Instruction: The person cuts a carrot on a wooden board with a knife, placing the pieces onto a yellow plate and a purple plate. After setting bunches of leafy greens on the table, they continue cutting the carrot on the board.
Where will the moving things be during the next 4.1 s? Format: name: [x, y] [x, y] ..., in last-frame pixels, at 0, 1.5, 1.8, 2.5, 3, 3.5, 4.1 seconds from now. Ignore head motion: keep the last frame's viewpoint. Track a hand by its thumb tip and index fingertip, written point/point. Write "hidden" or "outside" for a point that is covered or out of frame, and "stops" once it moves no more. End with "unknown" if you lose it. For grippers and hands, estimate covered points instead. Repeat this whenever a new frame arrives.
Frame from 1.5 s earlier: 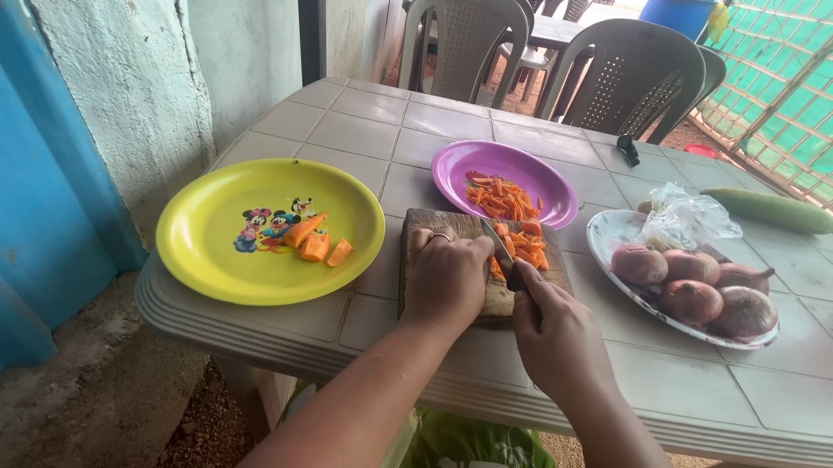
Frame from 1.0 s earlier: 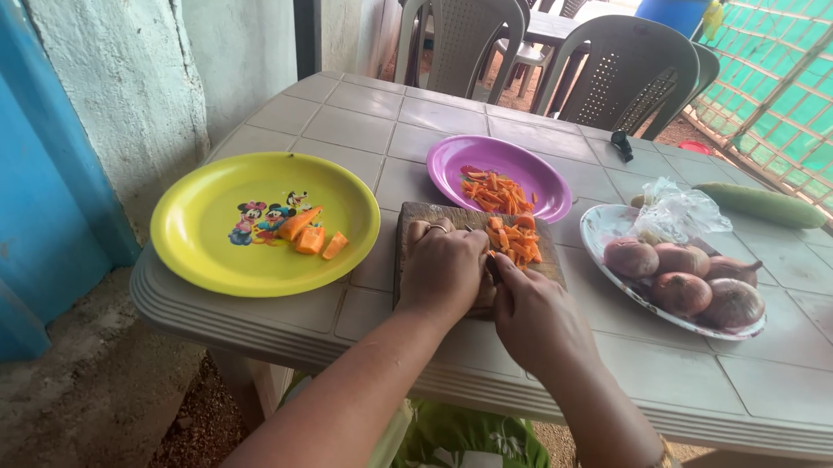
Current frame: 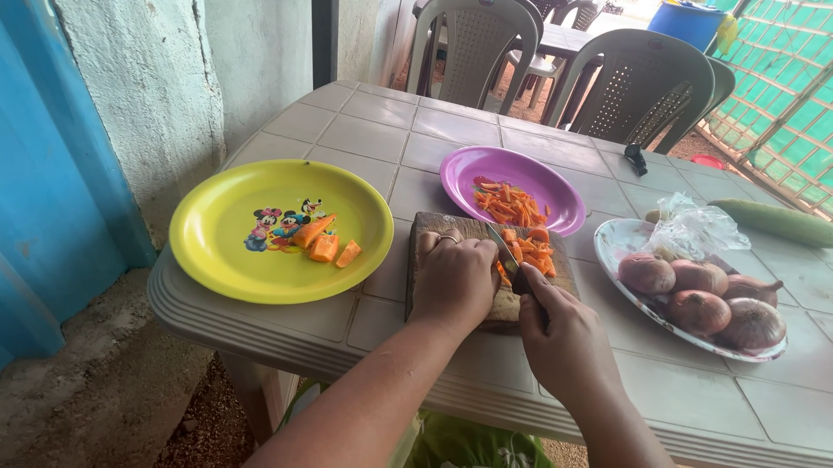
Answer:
black-handled knife: [510, 263] [536, 285] [526, 283] [548, 296] [539, 296] [535, 299] [530, 306]
small carrot chunk: [500, 269] hidden [464, 262] stops
left hand: [496, 264]/[489, 266] [455, 246]/[463, 222] [458, 255]/[456, 242] [433, 295]/[434, 279] [433, 298]/[434, 283] [435, 301]/[434, 288] [468, 281]/[451, 260]
right hand: [523, 298]/[525, 264] [550, 320]/[550, 279] [543, 320]/[543, 281] [556, 333]/[566, 304] [550, 334]/[557, 306] [546, 337]/[554, 310] [541, 341]/[547, 309]

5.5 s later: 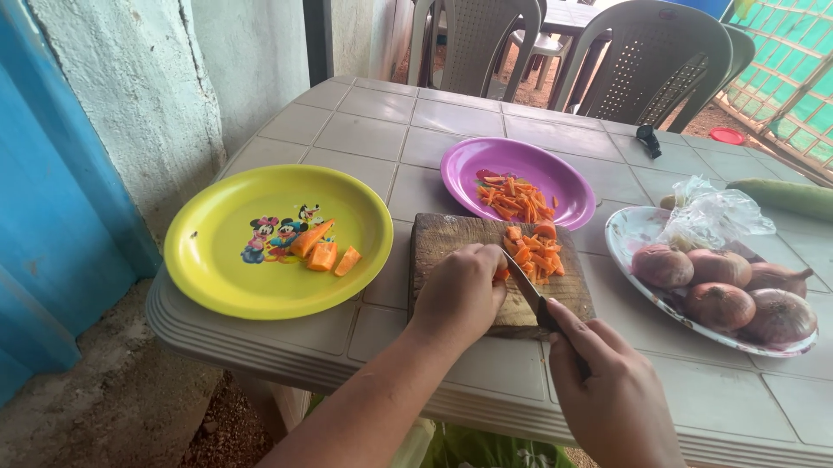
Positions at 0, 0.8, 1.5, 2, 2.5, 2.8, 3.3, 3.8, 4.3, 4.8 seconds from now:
black-handled knife: [534, 299] [548, 291] [525, 293] [510, 292] [517, 304] [520, 287] [513, 279] [508, 278] [521, 275] [513, 275]
left hand: [502, 278]/[499, 270] [500, 278]/[498, 273] [501, 280]/[499, 274] [501, 280]/[495, 273] [500, 276]/[495, 270] [498, 275]/[495, 269] [490, 273]/[495, 271] [497, 276]/[494, 272] [490, 265]/[500, 260] [494, 266]/[495, 258]
right hand: [556, 343]/[551, 303] [567, 337]/[566, 289] [542, 340]/[538, 299] [518, 325]/[513, 286] [529, 347]/[528, 301] [538, 333]/[536, 291] [524, 320]/[524, 281] [519, 315]/[515, 277] [539, 313]/[537, 277] [527, 317]/[529, 280]

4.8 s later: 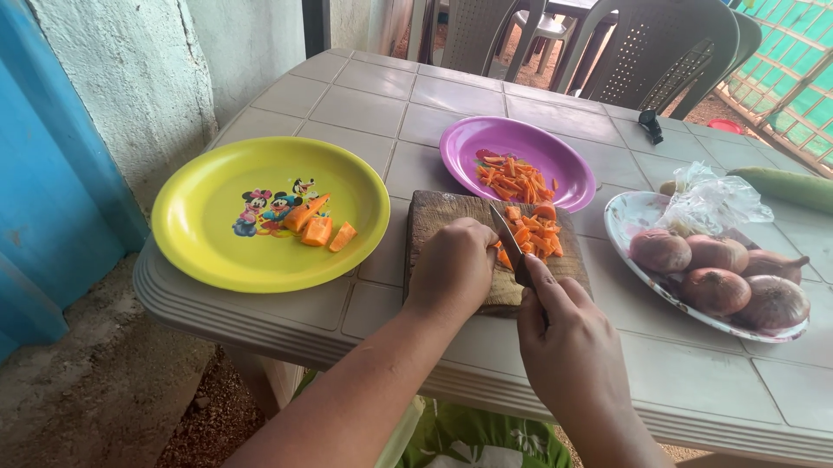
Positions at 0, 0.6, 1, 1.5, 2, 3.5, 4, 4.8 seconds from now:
black-handled knife: [514, 254] [500, 248] [508, 271] [515, 262] [500, 237] [502, 241] [507, 253] [496, 237]
right hand: [527, 296]/[529, 259] [513, 282]/[510, 251] [521, 302]/[519, 269] [528, 301]/[530, 262] [511, 275]/[510, 242] [518, 276]/[514, 242] [524, 282]/[517, 248] [517, 274]/[513, 241]

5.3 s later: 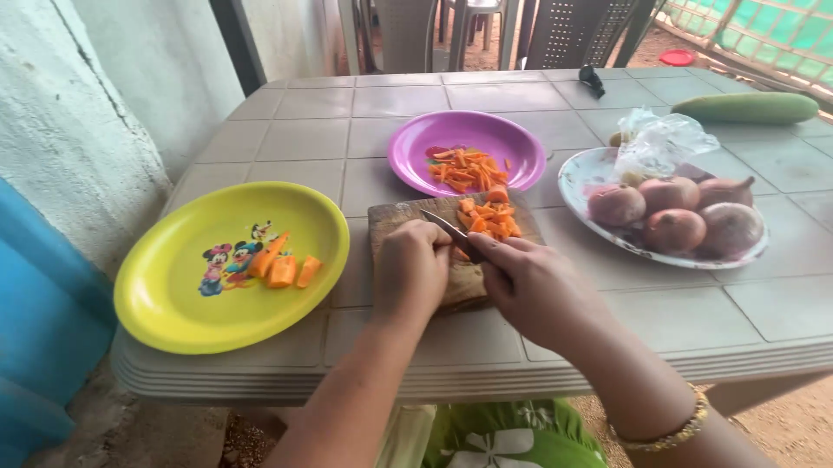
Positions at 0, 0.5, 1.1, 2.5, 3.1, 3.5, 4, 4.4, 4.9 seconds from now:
black-handled knife: [461, 239] [488, 237] [461, 239] [484, 248] [473, 258] [499, 271] [492, 239] [467, 250] [559, 226]
small carrot chunk: [457, 251] [455, 233] hidden [455, 239] [457, 238] hidden hidden hidden hidden
left hand: [452, 240]/[448, 240] [448, 238]/[444, 236] [450, 240]/[446, 239] [450, 243]/[443, 232] [454, 244]/[443, 228] [447, 235]/[442, 220] [349, 244]/[352, 235] [340, 268]/[347, 261] [451, 208]/[456, 207]
right hand: [486, 270]/[470, 236] [516, 272]/[501, 241] [485, 274]/[473, 237] [502, 285]/[496, 248] [491, 296]/[479, 256] [539, 307]/[516, 268] [523, 274]/[507, 243] [500, 274]/[482, 241] [583, 261]/[582, 233]

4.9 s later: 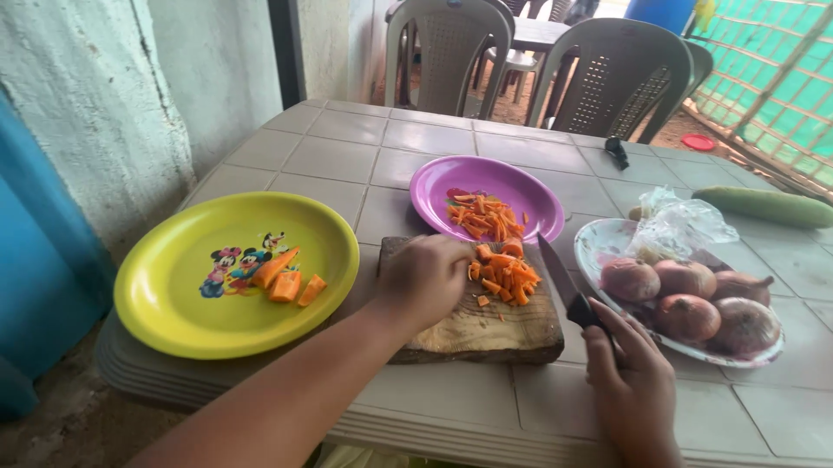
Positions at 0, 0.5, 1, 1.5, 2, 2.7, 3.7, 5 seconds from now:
black-handled knife: [570, 292] [590, 290] [587, 290] [585, 289] [587, 290] [588, 298] [486, 320] [473, 322]
round carrot chunk: [513, 247] [513, 247] [513, 247] [512, 232] [493, 251] [461, 281] [457, 296] [454, 296]
left hand: [462, 259]/[468, 258] [482, 257]/[489, 250] [491, 256]/[489, 254] [525, 235]/[508, 227] [519, 248]/[512, 231] [463, 282]/[464, 266] [462, 297]/[451, 289] [458, 297]/[449, 288]
right hand: [593, 334]/[593, 304] [614, 331]/[607, 303] [609, 333]/[602, 306] [608, 331]/[600, 303] [608, 329]/[601, 303] [598, 329]/[597, 302] [508, 370]/[503, 324] [490, 369]/[482, 318]

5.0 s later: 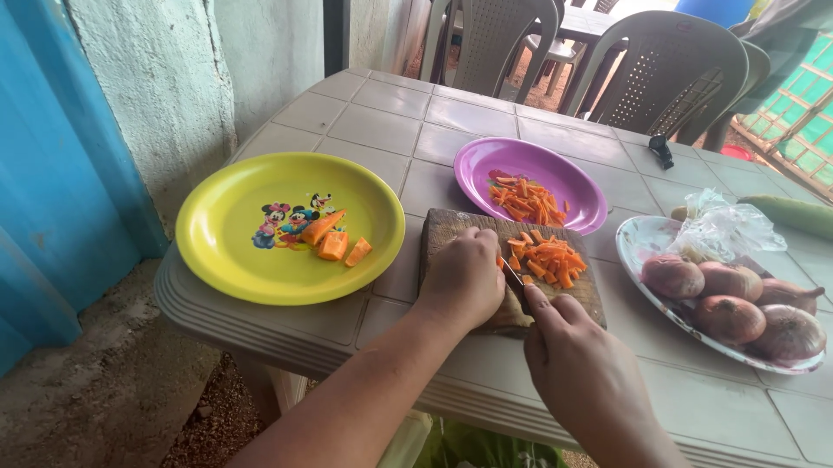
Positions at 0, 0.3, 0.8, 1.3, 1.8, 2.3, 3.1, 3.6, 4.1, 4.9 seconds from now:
black-handled knife: [518, 289] [542, 270] [521, 266] [513, 271] [525, 271] [511, 267] [535, 274] [513, 274] [516, 284] [527, 279]
right hand: [532, 334]/[527, 286] [558, 310]/[562, 250] [541, 300]/[536, 265] [528, 304]/[517, 271] [545, 308]/[538, 273] [528, 301]/[519, 263] [550, 311]/[549, 289] [527, 308]/[519, 264] [536, 323]/[524, 279] [544, 314]/[540, 279]

